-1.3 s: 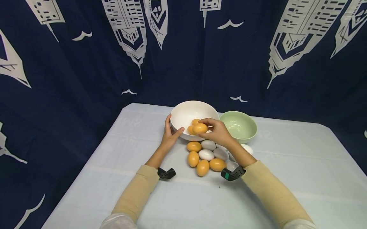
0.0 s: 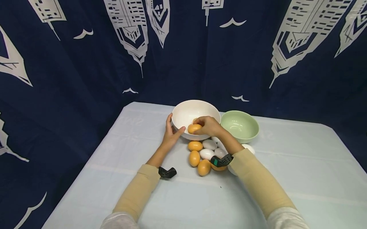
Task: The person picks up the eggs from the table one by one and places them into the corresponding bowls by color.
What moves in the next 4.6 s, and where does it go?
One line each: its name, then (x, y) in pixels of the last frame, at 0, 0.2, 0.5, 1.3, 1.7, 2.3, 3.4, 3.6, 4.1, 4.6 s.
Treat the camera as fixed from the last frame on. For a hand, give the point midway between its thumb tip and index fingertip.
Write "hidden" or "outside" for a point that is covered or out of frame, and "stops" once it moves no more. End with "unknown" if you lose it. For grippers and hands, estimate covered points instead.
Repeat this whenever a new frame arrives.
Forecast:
right hand: (198, 129) (198, 129) (198, 130) (199, 131) (199, 131) (199, 125) (213, 129) (215, 132) (217, 141) (220, 152)

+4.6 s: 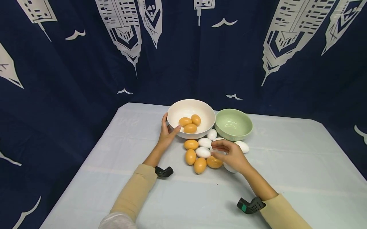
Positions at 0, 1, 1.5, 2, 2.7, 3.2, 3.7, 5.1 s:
brown egg: (214, 162) (214, 162) (215, 162) (215, 164) (215, 164) (215, 162) (215, 154) (203, 129)
right hand: (215, 149) (218, 158) (217, 160) (216, 164) (216, 164) (217, 162) (218, 155) (206, 130)

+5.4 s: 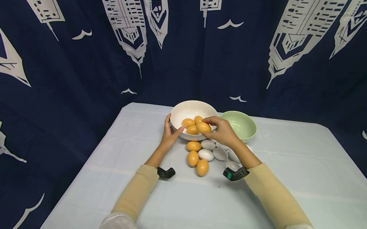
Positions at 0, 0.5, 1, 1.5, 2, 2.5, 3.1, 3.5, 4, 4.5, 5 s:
brown egg: (204, 128) (199, 126) (196, 128) (193, 129) (193, 131) stops
right hand: (207, 128) (202, 125) (198, 126) (197, 128) (198, 130) (199, 131) (198, 131) (198, 127) (200, 127) (204, 136) (205, 147)

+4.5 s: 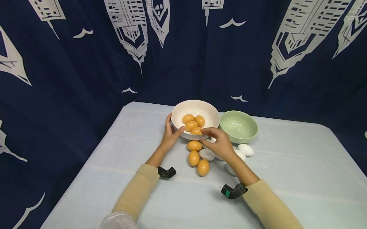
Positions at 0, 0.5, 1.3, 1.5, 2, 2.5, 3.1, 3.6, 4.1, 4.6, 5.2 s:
brown egg: (203, 167) (203, 167) (203, 167) (203, 167) (204, 169) (204, 171) (204, 172) (204, 171) (203, 167) (203, 157) (202, 140)
right hand: (205, 136) (206, 147) (207, 161) (206, 163) (203, 167) (204, 171) (203, 172) (203, 173) (204, 167) (203, 158) (203, 140)

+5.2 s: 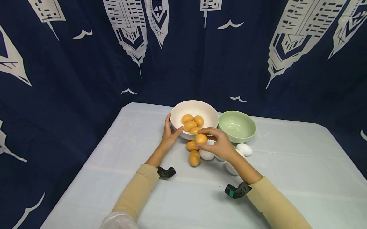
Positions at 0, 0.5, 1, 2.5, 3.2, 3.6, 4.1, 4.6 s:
brown egg: (201, 139) (203, 126) (203, 122) (202, 128) stops
right hand: (201, 140) (204, 124) (204, 121) (204, 129) (203, 130) (203, 128) (202, 123) (204, 121)

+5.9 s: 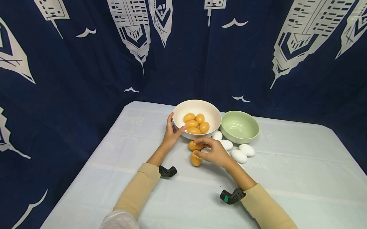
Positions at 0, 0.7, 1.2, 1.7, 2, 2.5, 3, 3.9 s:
brown egg: (196, 158) (196, 158) (197, 160) (197, 160) (198, 160) (197, 158) (197, 149) (203, 132)
right hand: (198, 148) (197, 158) (198, 161) (197, 161) (198, 161) (197, 159) (197, 151) (204, 132)

